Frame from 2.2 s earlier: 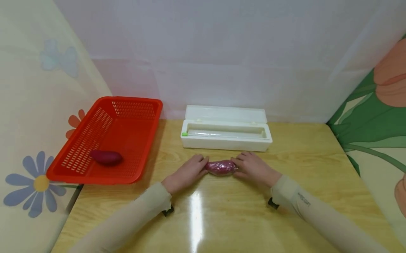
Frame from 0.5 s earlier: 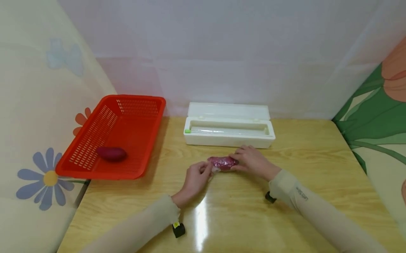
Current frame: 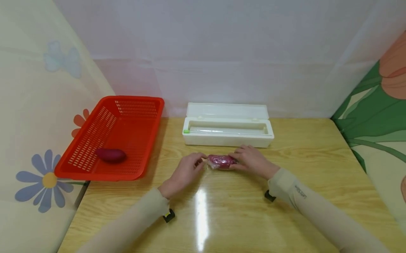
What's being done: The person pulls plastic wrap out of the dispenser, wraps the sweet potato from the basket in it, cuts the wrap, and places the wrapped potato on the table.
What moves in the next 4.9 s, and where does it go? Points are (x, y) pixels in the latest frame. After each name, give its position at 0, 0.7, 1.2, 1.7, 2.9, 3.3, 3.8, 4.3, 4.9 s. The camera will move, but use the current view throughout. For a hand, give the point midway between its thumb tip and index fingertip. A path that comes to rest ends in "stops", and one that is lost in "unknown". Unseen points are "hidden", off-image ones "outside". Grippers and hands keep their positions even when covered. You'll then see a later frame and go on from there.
left hand: (201, 162) (208, 162) (207, 165) (213, 165) (215, 162) (216, 160) (213, 162) stops

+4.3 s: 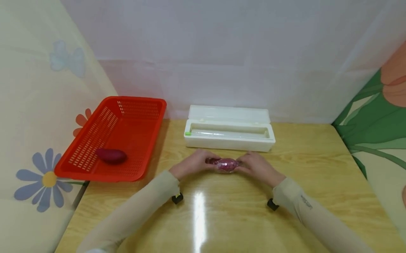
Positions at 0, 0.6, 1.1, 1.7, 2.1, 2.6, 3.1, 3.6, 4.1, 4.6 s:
right hand: (228, 167) (228, 168) (230, 170) (230, 171) (230, 171) (242, 168) (228, 172) (228, 172) (222, 171) (222, 167)

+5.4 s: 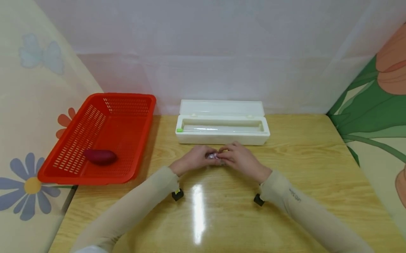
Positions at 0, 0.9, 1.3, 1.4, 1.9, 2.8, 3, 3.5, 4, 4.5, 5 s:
purple sweet potato in plastic wrap: (215, 157) (213, 158) (216, 160) (215, 161) (217, 168) (220, 180) (221, 182) (220, 184) (223, 185) (270, 160) (318, 141)
left hand: (214, 160) (208, 158) (208, 165) (208, 166) (208, 171) (208, 184) (209, 187) (211, 186) (211, 177) (193, 172) (179, 170)
right hand: (212, 159) (210, 162) (211, 162) (212, 163) (215, 169) (219, 175) (219, 182) (218, 183) (219, 184) (269, 161) (316, 144)

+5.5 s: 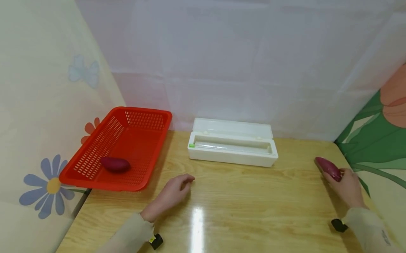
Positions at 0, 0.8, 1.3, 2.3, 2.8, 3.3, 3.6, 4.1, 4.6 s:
sheet of clear plastic wrap: (232, 149) (232, 149) (232, 149) (232, 147) (233, 144) (235, 144) (237, 141) (239, 141) (241, 147)
left hand: (186, 182) (188, 155) (192, 146) (193, 143) (194, 137) (192, 132) (192, 128) (189, 129) (184, 141)
right hand: (327, 172) (292, 152) (259, 152) (258, 150) (260, 144) (265, 142) (272, 138) (280, 138) (288, 153)

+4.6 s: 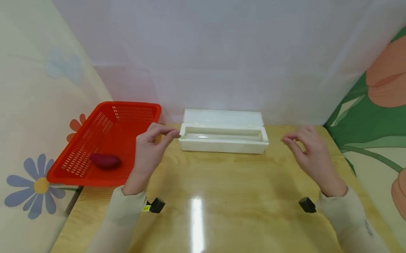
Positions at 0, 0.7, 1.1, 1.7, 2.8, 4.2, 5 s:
sheet of clear plastic wrap: (228, 137) (229, 141) (229, 141) (228, 154) (225, 177) (223, 176) (222, 178)
left hand: (171, 134) (165, 133) (161, 135) (161, 159) (180, 210) (180, 209) (151, 182)
right hand: (275, 140) (279, 148) (282, 145) (281, 165) (256, 212) (250, 209) (249, 206)

